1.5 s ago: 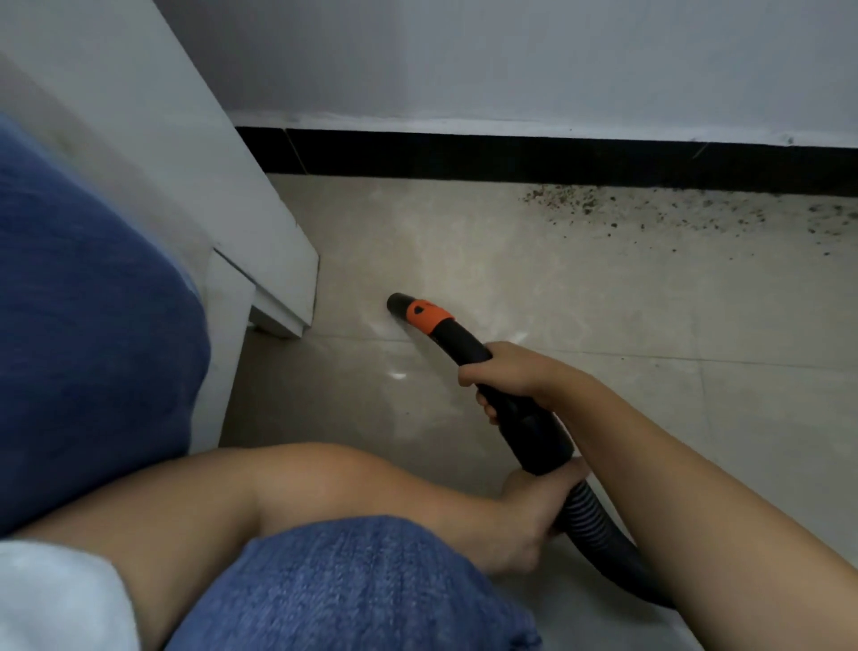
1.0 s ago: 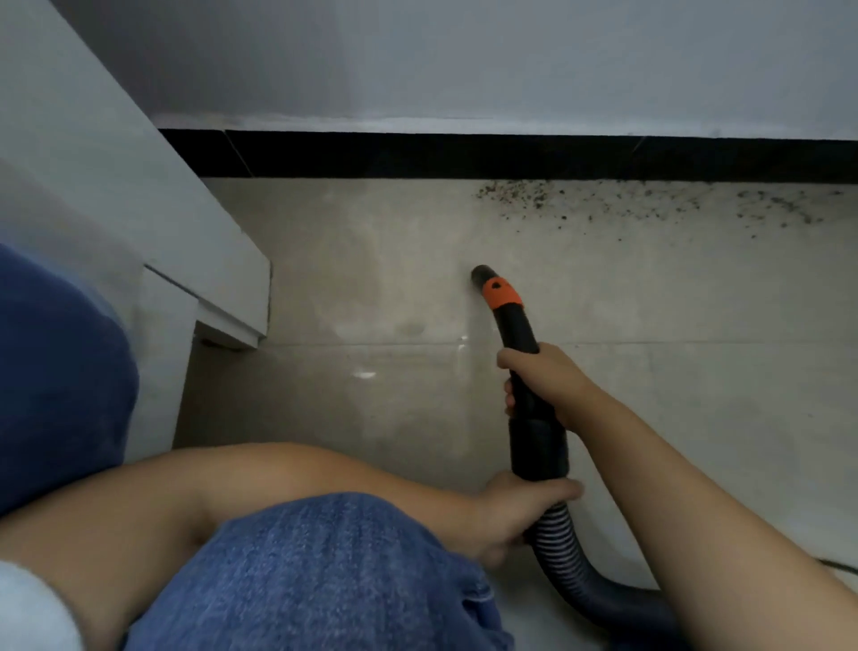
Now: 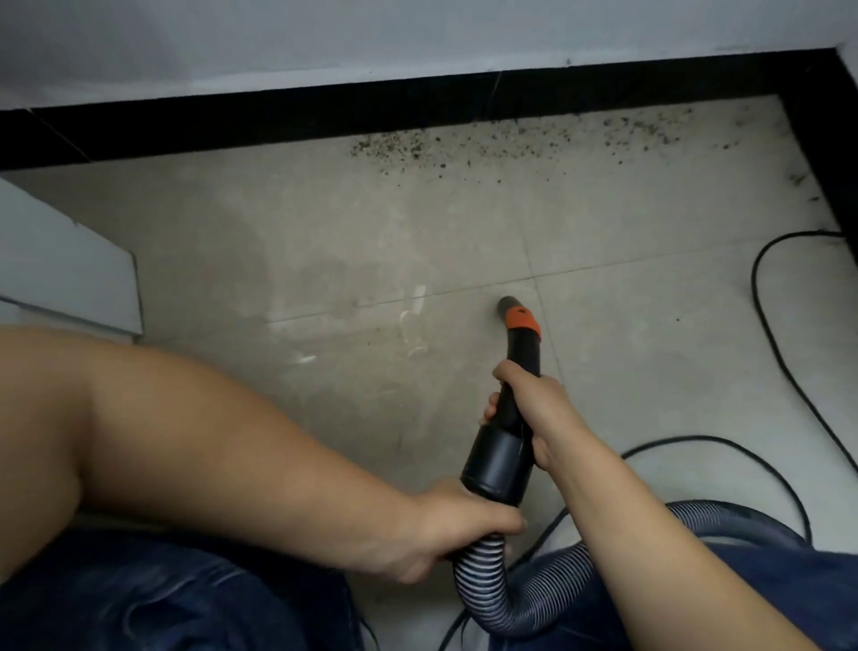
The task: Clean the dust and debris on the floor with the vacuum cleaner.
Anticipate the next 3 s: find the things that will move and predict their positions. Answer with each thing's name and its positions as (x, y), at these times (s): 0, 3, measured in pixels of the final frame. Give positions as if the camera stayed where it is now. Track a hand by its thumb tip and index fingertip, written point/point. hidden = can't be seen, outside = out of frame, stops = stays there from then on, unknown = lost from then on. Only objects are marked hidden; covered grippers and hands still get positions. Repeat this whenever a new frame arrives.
black vacuum hose with orange-collared nozzle: (499, 460) (471, 281)
left hand: (528, 527)/(517, 509) (497, 305)/(485, 315)
right hand: (488, 374)/(493, 378) (427, 224)/(435, 223)

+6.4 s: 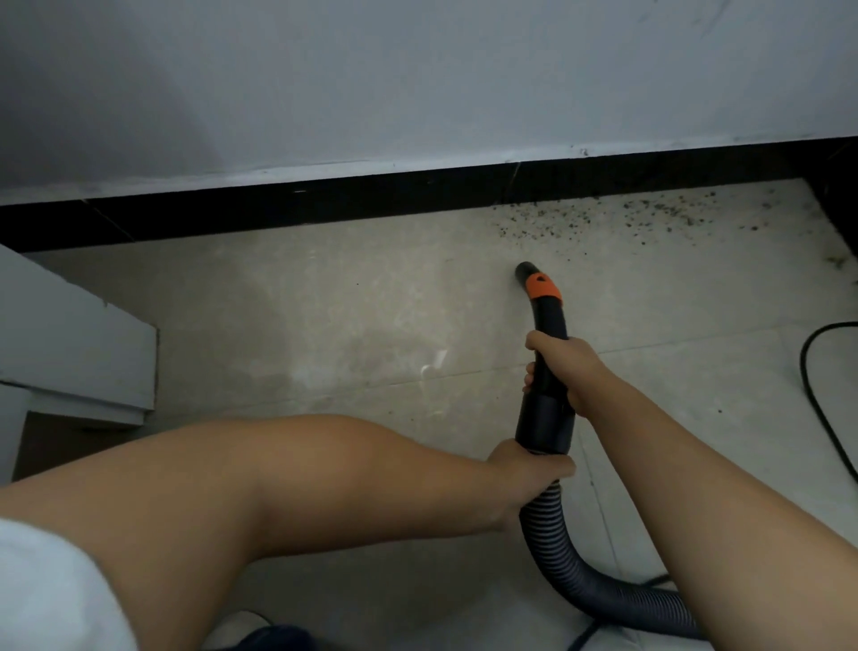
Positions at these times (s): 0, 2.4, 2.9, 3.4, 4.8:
black vacuum hose with orange-collared nozzle: (546, 421) (559, 371) (545, 354) (549, 342) (584, 353)
right hand: (520, 348)/(528, 351) (524, 299)/(529, 299) (519, 283)/(524, 285) (531, 272)/(537, 276) (569, 283)/(578, 287)

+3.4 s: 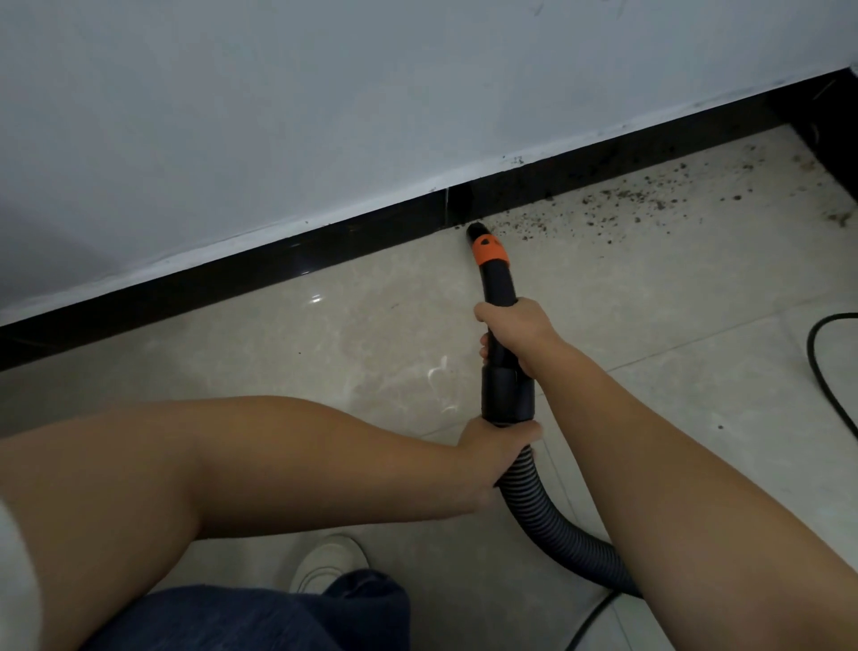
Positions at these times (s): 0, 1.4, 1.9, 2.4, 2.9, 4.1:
black vacuum hose with orange-collared nozzle: (508, 393) (546, 403) (558, 381) (549, 363) (558, 346) (608, 386)
left hand: (535, 429)/(528, 433) (577, 449)/(567, 445) (590, 413)/(579, 422) (579, 398)/(568, 404) (582, 392)/(574, 390) (635, 429)/(622, 423)
right hand: (476, 316)/(486, 317) (519, 323)/(530, 325) (518, 307)/(526, 307) (513, 287)/(523, 289) (536, 272)/(548, 277) (585, 308)/(597, 310)

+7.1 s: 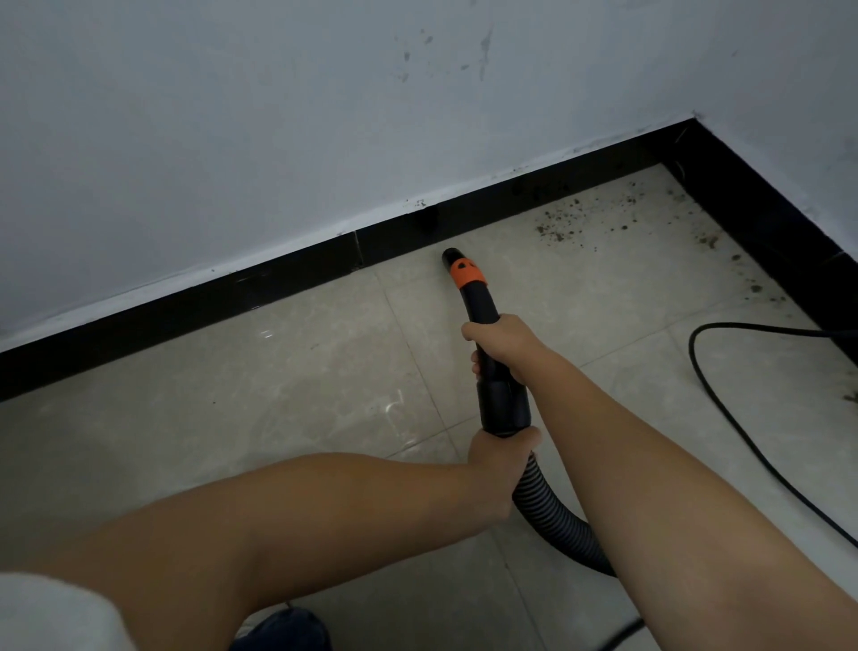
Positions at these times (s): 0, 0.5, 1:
black vacuum hose with orange-collared nozzle: (503, 405) (607, 405) (629, 372)
right hand: (464, 337)/(472, 336) (576, 335)/(582, 340) (600, 309)/(599, 310)

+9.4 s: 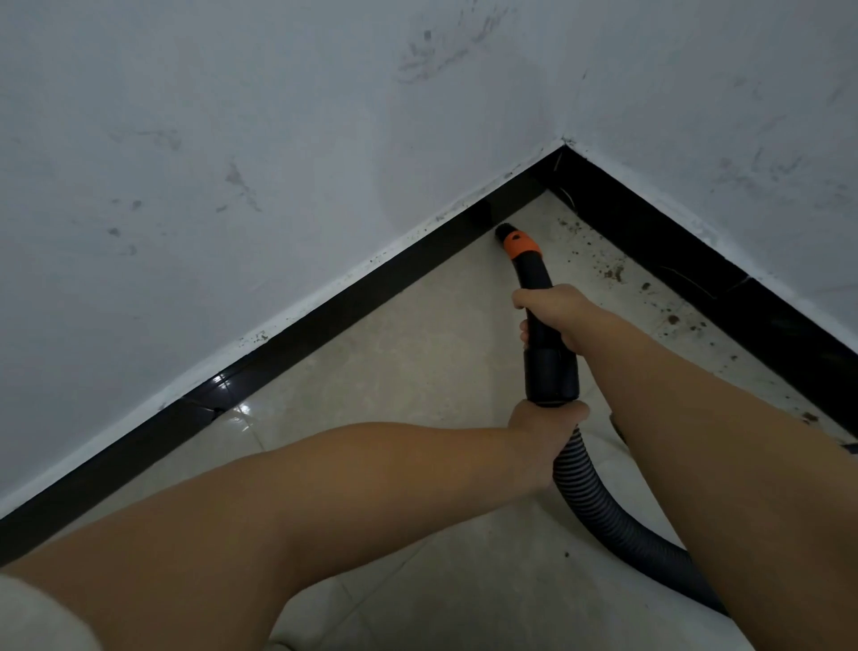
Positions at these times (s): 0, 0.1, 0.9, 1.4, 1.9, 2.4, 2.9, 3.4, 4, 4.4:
black vacuum hose with orange-collared nozzle: (551, 373) (559, 375) (594, 345) (585, 322) (568, 412) (589, 459) (631, 494) (669, 532) (687, 502) (683, 490)
right hand: (511, 306)/(522, 306) (528, 307)/(537, 307) (565, 282)/(574, 282) (553, 263)/(563, 262) (548, 333)/(558, 338) (570, 374)/(580, 380) (613, 404)/(621, 410) (662, 437)/(671, 443) (677, 412)/(683, 418) (676, 403)/(679, 408)

